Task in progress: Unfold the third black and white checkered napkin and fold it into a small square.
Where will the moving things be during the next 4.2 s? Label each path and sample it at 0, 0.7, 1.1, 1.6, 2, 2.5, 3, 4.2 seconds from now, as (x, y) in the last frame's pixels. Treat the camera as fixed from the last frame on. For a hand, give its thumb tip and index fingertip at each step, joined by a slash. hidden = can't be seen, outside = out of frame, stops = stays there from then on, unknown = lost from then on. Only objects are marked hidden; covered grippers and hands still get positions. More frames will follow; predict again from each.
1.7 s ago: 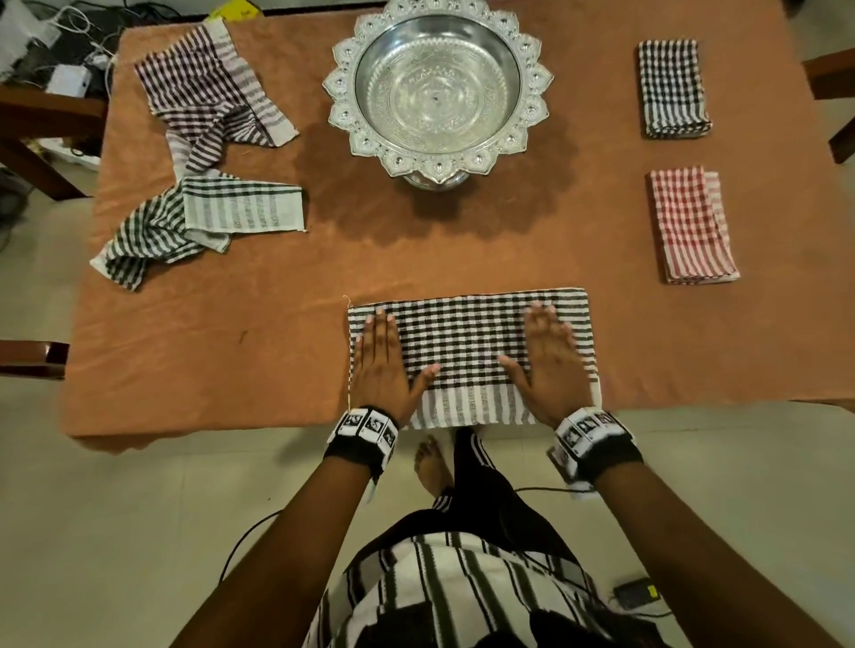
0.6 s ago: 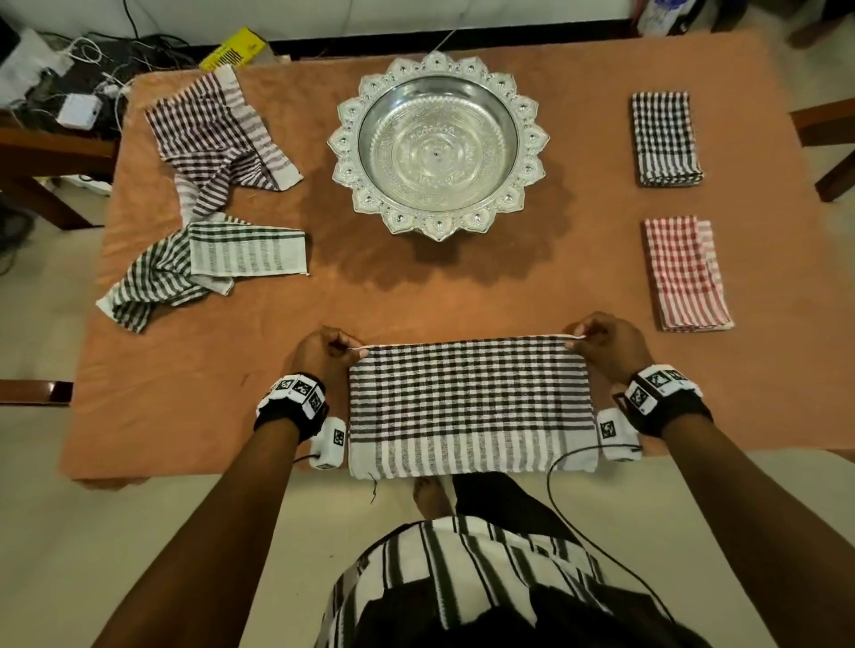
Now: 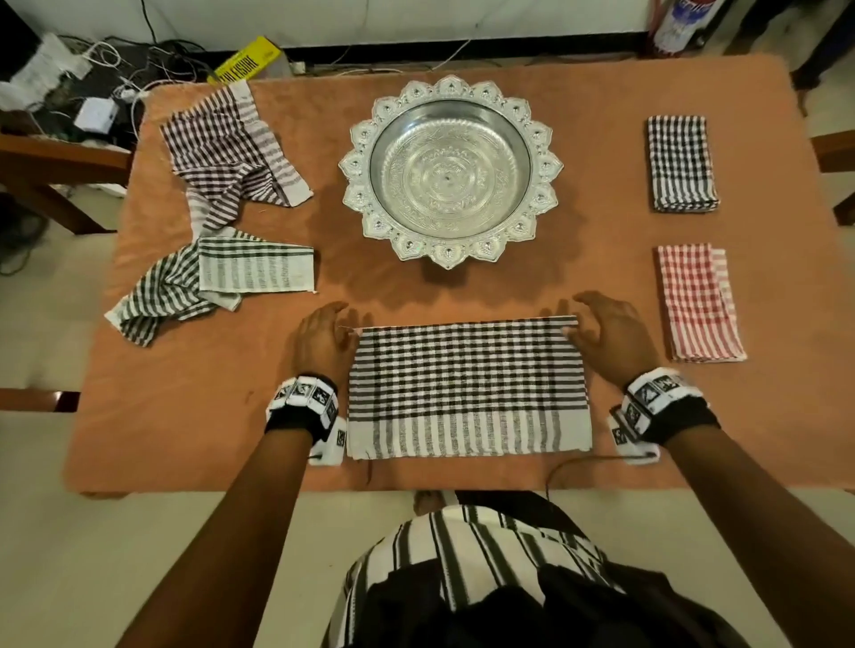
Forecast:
black and white checkered napkin: (468, 387) (463, 386) (467, 386) (467, 389) (437, 388) (426, 393) (407, 394) (402, 394)
left hand: (356, 335)/(345, 309) (421, 414)/(386, 369) (467, 418)/(430, 367) (496, 419)/(458, 366) (456, 363)/(473, 379) (401, 365)/(391, 361) (376, 382)/(373, 362) (354, 420)/(344, 429)
right hand: (569, 331)/(578, 300) (526, 397)/(568, 362) (560, 387)/(582, 405) (562, 391)/(579, 384) (499, 393)/(500, 366) (511, 414)/(506, 403) (498, 417)/(496, 405) (454, 418)/(470, 422)

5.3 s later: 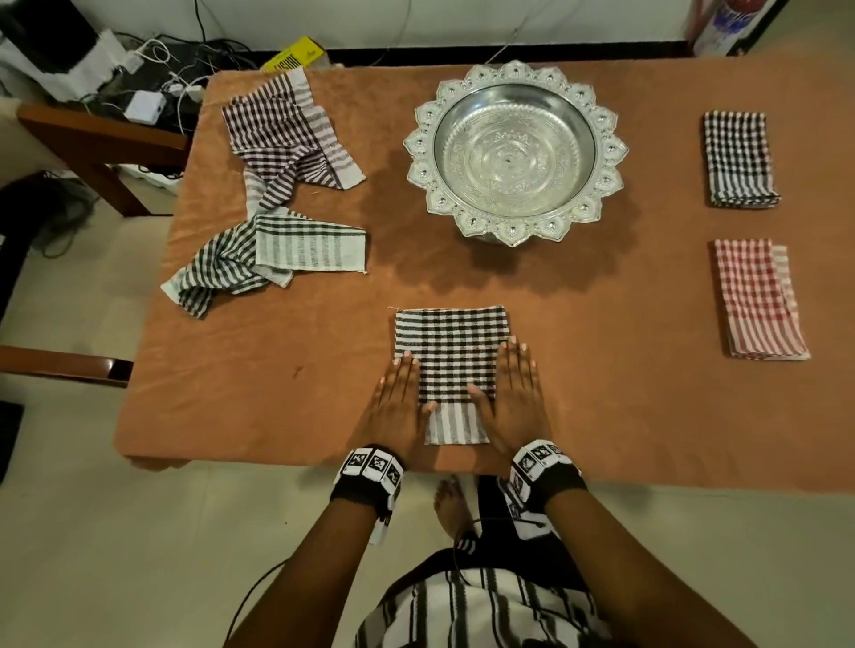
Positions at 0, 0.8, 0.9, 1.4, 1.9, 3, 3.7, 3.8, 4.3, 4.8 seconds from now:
black and white checkered napkin: (453, 374) (455, 375) (454, 376) (454, 376) (465, 368) (458, 403) (461, 397) (461, 398) (471, 397) (470, 398)
left hand: (434, 400)/(412, 363) (423, 367)/(405, 311) (414, 341)/(398, 305) (428, 326)/(417, 295) (414, 326)/(410, 315) (417, 401)/(420, 384) (444, 407)/(427, 367) (444, 407)/(425, 366) (451, 417)/(411, 365) (448, 409)/(409, 362)
right hand: (471, 386)/(503, 349) (502, 328)/(512, 307) (512, 308)/(518, 311) (490, 321)/(499, 314) (509, 316)/(508, 306) (496, 400)/(497, 383) (463, 411)/(493, 362) (464, 411)/(499, 361) (524, 386)/(536, 397) (496, 399)/(498, 385)

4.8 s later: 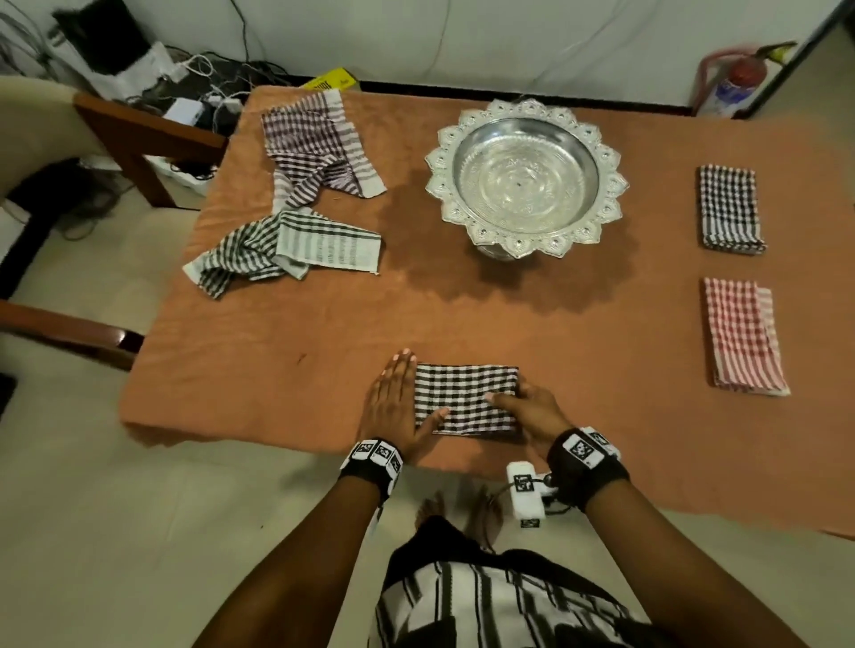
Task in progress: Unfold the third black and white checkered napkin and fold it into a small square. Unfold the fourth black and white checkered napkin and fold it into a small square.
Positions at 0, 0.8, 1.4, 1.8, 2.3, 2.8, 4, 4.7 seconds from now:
black and white checkered napkin: (464, 399) (407, 307) (345, 260) (279, 261) (281, 265) (288, 270) (286, 292) (286, 292)
dark checkered napkin with pale border: (281, 249) (293, 245) (211, 140) (179, 151) (206, 173) (283, 133) (283, 133) (265, 127)
left hand: (443, 405)/(410, 358) (305, 262)/(273, 210) (176, 122)/(167, 117) (146, 130)/(129, 113) (171, 155)/(161, 139) (241, 214)/(227, 233) (243, 284)/(232, 298) (244, 271)/(244, 265)
right hand: (488, 401)/(492, 389) (422, 294)/(419, 280) (356, 242)/(353, 231) (267, 311)/(266, 319) (293, 291)/(309, 308) (299, 309)/(312, 303) (316, 267)/(322, 272) (302, 118)/(304, 117)

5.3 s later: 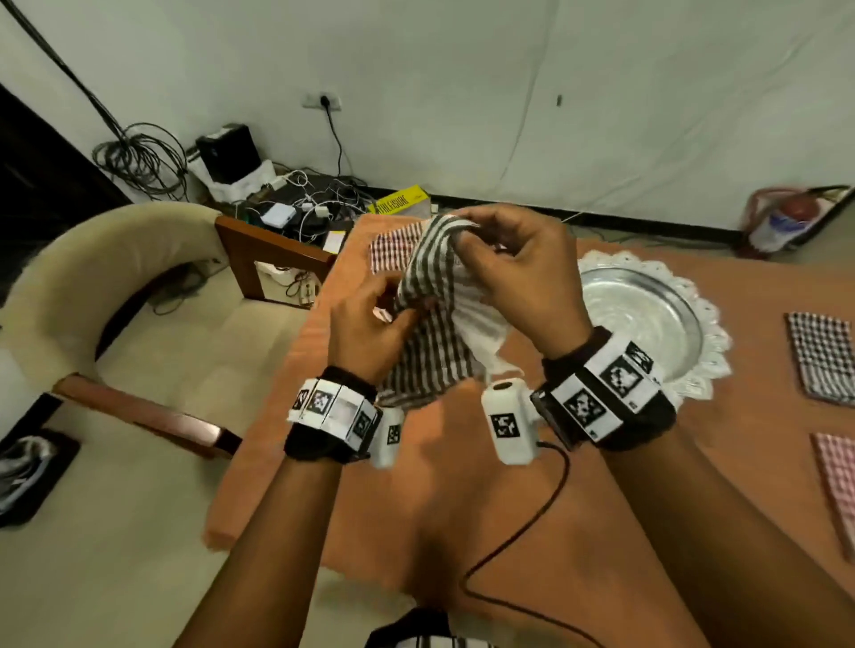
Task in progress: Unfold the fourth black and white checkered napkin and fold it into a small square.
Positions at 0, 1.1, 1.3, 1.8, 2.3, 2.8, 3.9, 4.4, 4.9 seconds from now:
dark checkered napkin with pale border: (444, 318) outside outside outside (830, 604) outside (646, 563) (628, 522) (636, 520)
left hand: (428, 300)/(406, 267) outside/(788, 629) outside outside (633, 446)/(603, 440) (575, 599)/(590, 599) (502, 541)/(494, 531) (517, 439)/(519, 435) (510, 427)/(507, 414)
right hand: (456, 232)/(447, 217) outside outside outside outside outside (800, 623)/(797, 613) (744, 491)/(755, 503) (766, 488)/(768, 488)

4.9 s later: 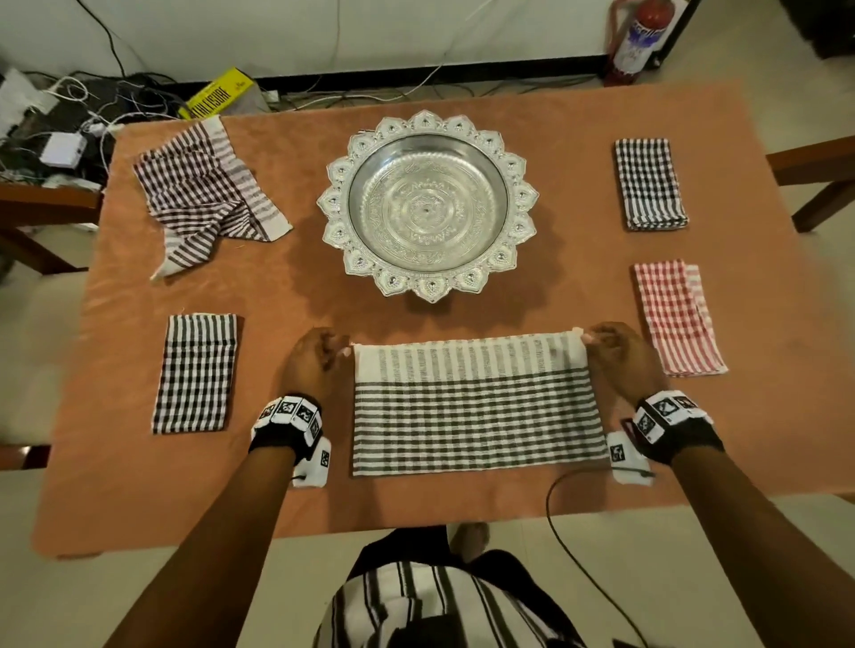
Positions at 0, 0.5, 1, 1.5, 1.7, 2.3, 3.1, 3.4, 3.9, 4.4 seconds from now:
dark checkered napkin with pale border: (474, 404) (474, 403) (475, 407) (477, 406) (478, 408) (479, 442) (476, 438) (474, 441) (475, 441) (435, 441)
left hand: (344, 351)/(339, 337) (462, 431)/(440, 400) (410, 445)/(371, 406) (351, 465)/(341, 477) (356, 464)/(348, 475) (405, 466)/(399, 445) (397, 442)/(357, 404) (458, 455)/(419, 407) (503, 443)/(464, 393) (448, 403)/(468, 426)
right hand: (583, 337)/(589, 335) (488, 429)/(483, 398) (526, 434)/(555, 389) (592, 439)/(600, 454) (594, 442)/(604, 463) (515, 464)/(516, 427) (575, 423)/(593, 404) (577, 454)/(593, 459) (580, 447)/(577, 434) (473, 465)/(467, 440)

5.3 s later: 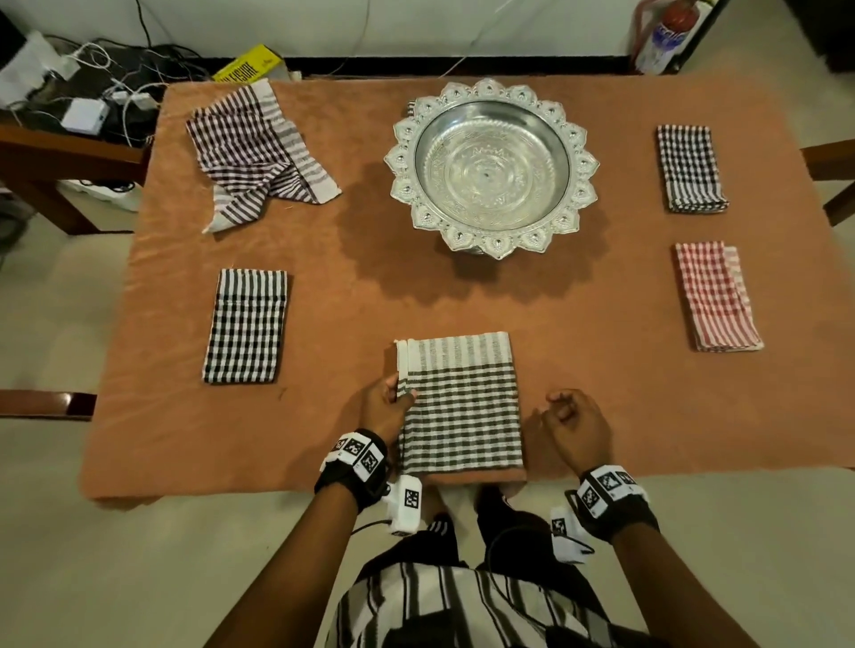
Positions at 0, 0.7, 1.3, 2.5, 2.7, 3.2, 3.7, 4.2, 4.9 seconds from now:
dark checkered napkin with pale border: (458, 402) (453, 403) (451, 404) (452, 403) (455, 405) (468, 382) (472, 405) stops
left hand: (414, 393)/(417, 376) (433, 420)/(419, 379) (437, 415)/(415, 372) (409, 352)/(400, 326) (433, 363)/(424, 315) (417, 344)/(417, 331) (420, 439)/(431, 419) (428, 447)/(429, 427) (454, 425)/(431, 385)
right hand: (545, 414)/(549, 401) (455, 419)/(456, 385) (465, 409)/(490, 364) (483, 354)/(498, 345) (481, 360)/(486, 354) (517, 342)/(519, 330) (532, 416)/(526, 403) (531, 423)/(525, 409) (465, 421)/(466, 381)

